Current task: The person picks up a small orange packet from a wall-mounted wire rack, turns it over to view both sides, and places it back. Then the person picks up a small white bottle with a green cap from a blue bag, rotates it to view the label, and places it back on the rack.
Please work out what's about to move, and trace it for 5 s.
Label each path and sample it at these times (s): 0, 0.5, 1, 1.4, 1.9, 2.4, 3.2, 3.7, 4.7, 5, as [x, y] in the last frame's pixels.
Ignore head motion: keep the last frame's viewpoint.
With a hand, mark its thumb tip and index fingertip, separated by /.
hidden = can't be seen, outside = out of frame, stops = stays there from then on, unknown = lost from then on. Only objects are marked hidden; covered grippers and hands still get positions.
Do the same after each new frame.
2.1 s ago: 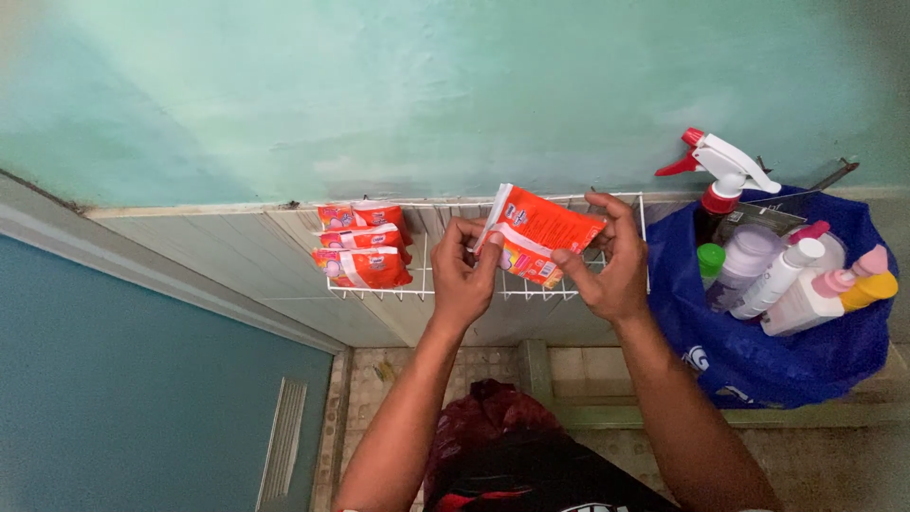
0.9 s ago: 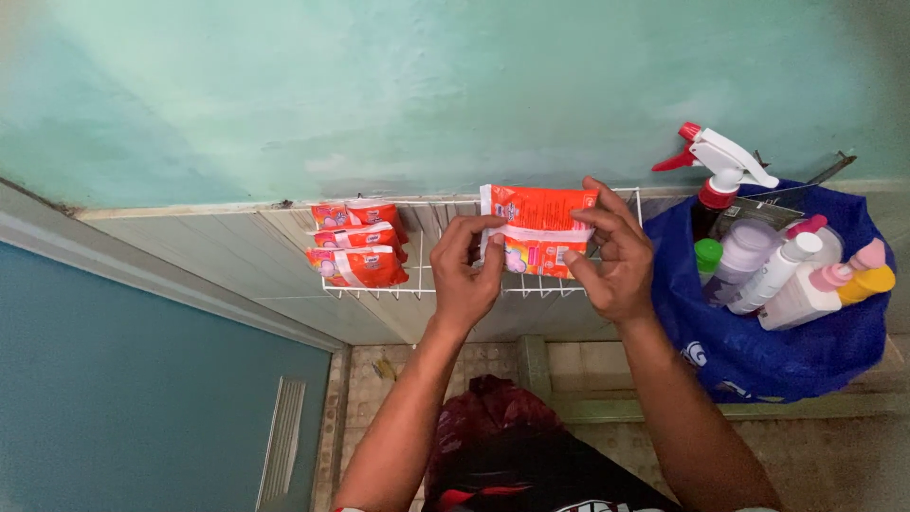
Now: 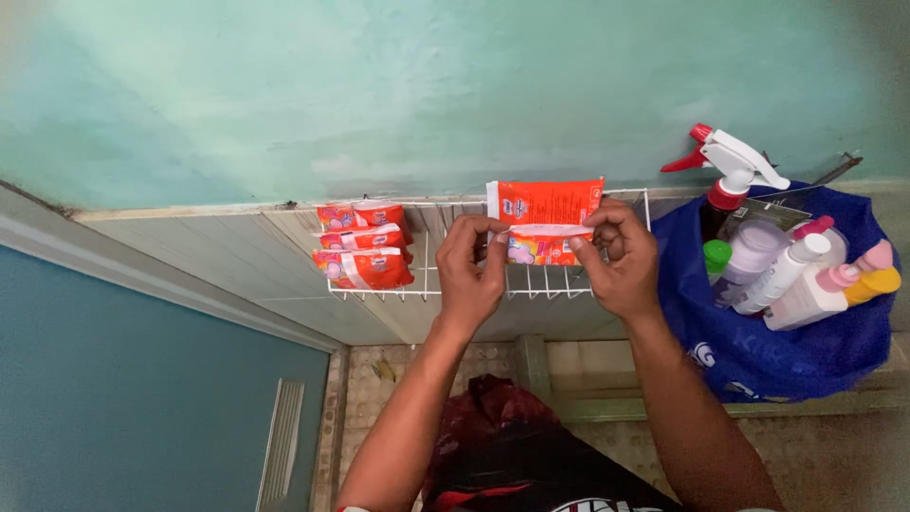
left hand: [502, 233]/[509, 228] [497, 236]/[507, 232] [501, 239]/[519, 239] [498, 241]/[518, 240] [521, 240]/[510, 236] [521, 238]/[509, 235] [518, 238]/[507, 231] [524, 245]/[513, 235] [510, 244]/[506, 215] [508, 238]/[515, 227]
right hand: [574, 237]/[588, 224] [578, 234]/[597, 231] [587, 231]/[594, 228] [589, 235]/[604, 233] [589, 227]/[609, 230] [591, 226]/[608, 218] [596, 225]/[612, 212] [599, 222]/[611, 206] [576, 239]/[585, 219] [576, 241]/[586, 220]

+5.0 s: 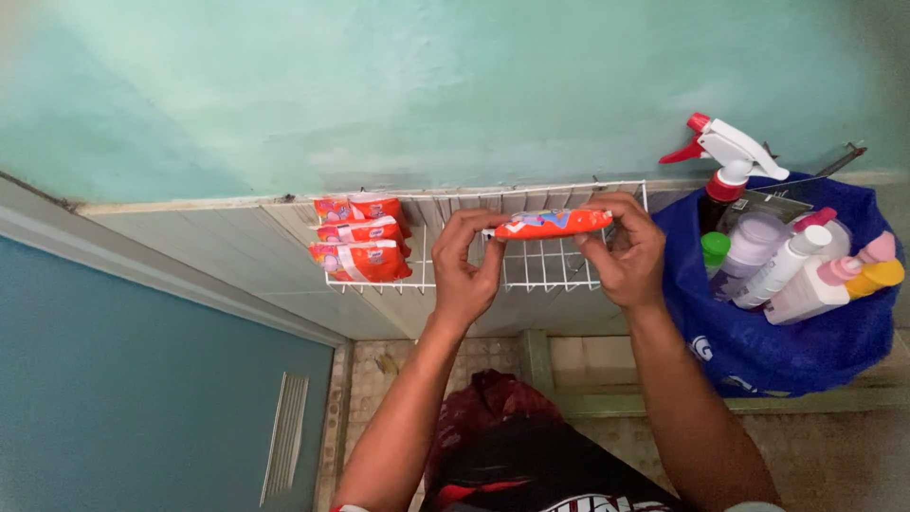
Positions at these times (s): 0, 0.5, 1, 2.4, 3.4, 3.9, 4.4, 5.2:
left hand: [503, 232]/[510, 221] [511, 237]/[509, 234] [516, 241]/[514, 240] [560, 275]/[530, 217] [540, 266]/[537, 232] [529, 257]/[534, 242] [517, 241]/[496, 188] [485, 240]/[476, 182]
right hand: [573, 234]/[583, 214] [573, 234]/[585, 199] [573, 233]/[585, 195] [548, 270]/[560, 221] [558, 238]/[568, 234] [563, 235]/[574, 232] [566, 232]/[566, 224] [573, 229]/[568, 216]

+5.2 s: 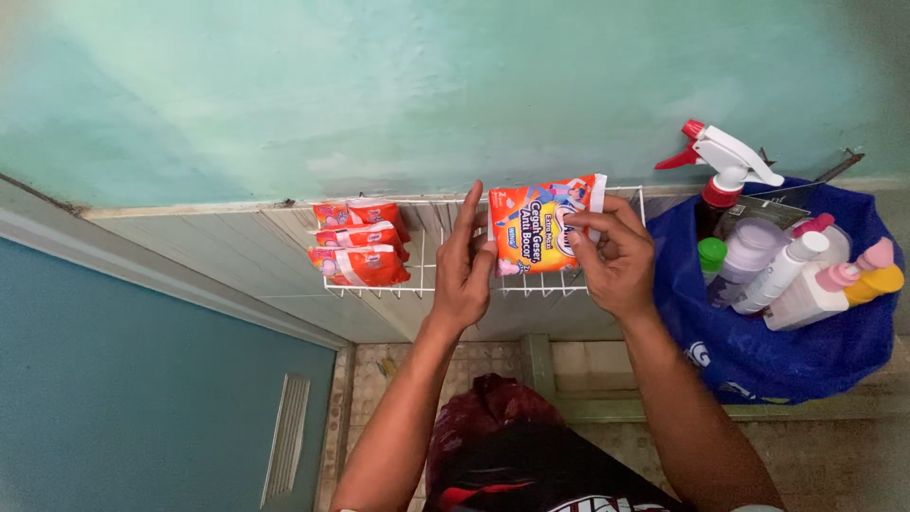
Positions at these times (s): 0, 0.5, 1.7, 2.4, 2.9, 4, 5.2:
left hand: [484, 245]/[476, 187] [495, 246]/[495, 201] [495, 247]/[495, 198] [510, 253]/[497, 196] [501, 243]/[504, 213] [537, 255]/[517, 205] [521, 249]/[509, 222]
right hand: [572, 234]/[568, 221] [575, 234]/[571, 221] [571, 236]/[570, 219] [571, 235]/[570, 218] [562, 243]/[569, 222] stops

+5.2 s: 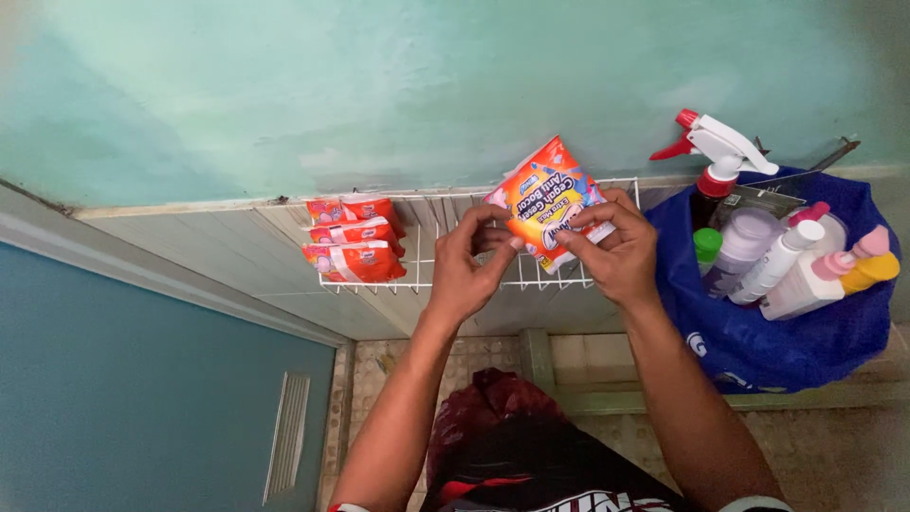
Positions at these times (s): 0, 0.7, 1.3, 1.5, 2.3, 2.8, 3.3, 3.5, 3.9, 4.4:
orange Charm pad packet: [550, 203] [541, 202] [541, 207] [540, 206] [538, 208] [531, 208] [533, 209] [534, 210] [536, 216] [541, 229]
left hand: [519, 242]/[507, 215] [507, 237]/[516, 232] [504, 244]/[511, 221] [496, 240]/[510, 218] [508, 244]/[508, 221] [524, 241]/[503, 238] [521, 244]/[504, 239] [523, 243]/[495, 226] [520, 245]/[488, 225] [516, 241]/[487, 209]
right hand: [554, 236]/[572, 227] [552, 241]/[556, 230] [552, 241]/[551, 234] [553, 244]/[548, 236] [555, 249]/[545, 238] [540, 251]/[540, 242] [543, 244]/[580, 212] [544, 244]/[593, 191] [541, 242]/[566, 225] [545, 236]/[558, 225]

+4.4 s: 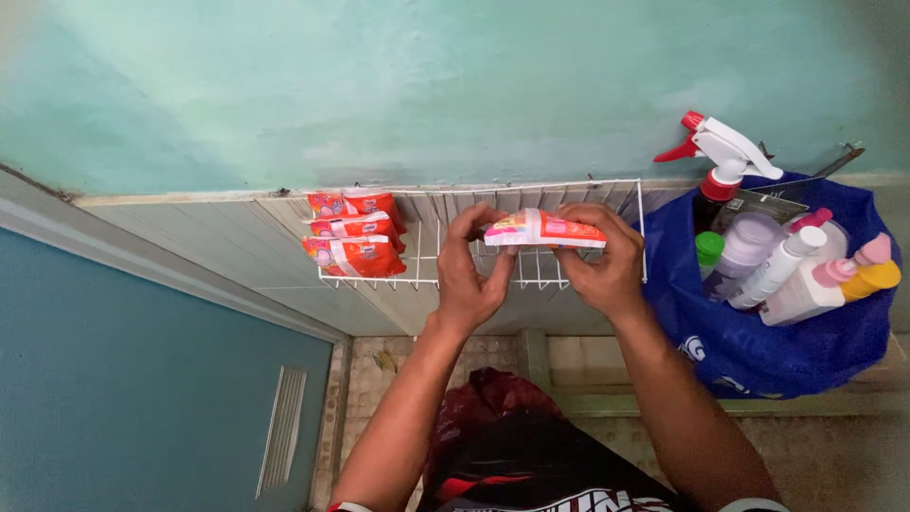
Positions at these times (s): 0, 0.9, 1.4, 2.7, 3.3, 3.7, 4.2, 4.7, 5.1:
left hand: [517, 241]/[487, 208] [514, 253]/[516, 214] [514, 247]/[515, 215] [512, 252]/[511, 225] [505, 237]/[510, 235] [492, 232]/[514, 238] [524, 257]/[515, 222] [506, 248]/[506, 214] [498, 241]/[491, 208]
right hand: [545, 236]/[559, 225] [571, 254]/[563, 212] [565, 240]/[560, 216] [560, 243]/[556, 220] [569, 230]/[556, 237] [573, 225]/[560, 244] [556, 239]/[556, 224] [561, 239]/[564, 216] [561, 230]/[572, 199]

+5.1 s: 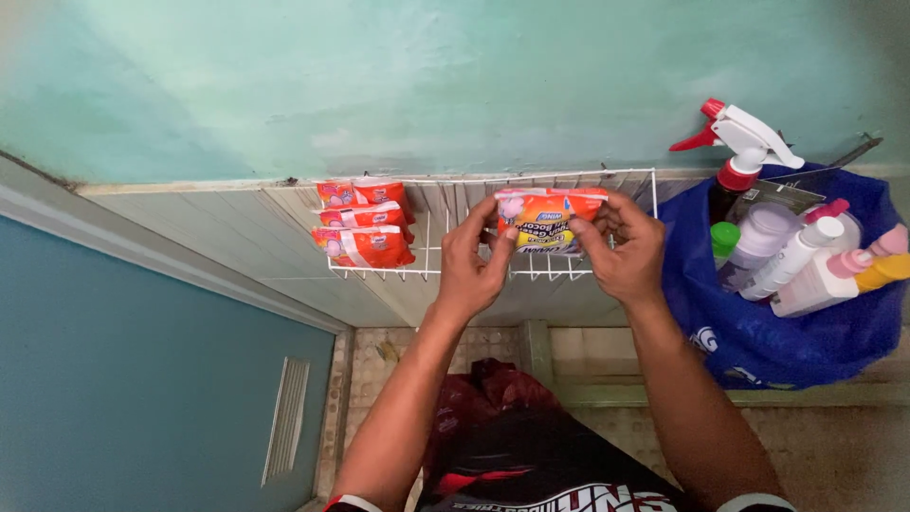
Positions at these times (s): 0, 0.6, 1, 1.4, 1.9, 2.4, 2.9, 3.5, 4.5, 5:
left hand: [510, 232]/[503, 198] [537, 239]/[510, 172] [537, 239]/[503, 176] [523, 226]/[487, 196] [508, 221]/[496, 196] [514, 232]/[518, 212] [515, 245]/[522, 222] [497, 231]/[524, 213] [525, 225]/[535, 201] [523, 232]/[541, 195]
right hand: [573, 221]/[585, 190] [568, 226]/[583, 189] [566, 228]/[588, 203] [558, 231]/[570, 200] [552, 236]/[567, 214] [555, 234]/[567, 215] [565, 214]/[569, 224] [560, 222]/[587, 179] [576, 222]/[592, 199] [576, 220]/[581, 198]

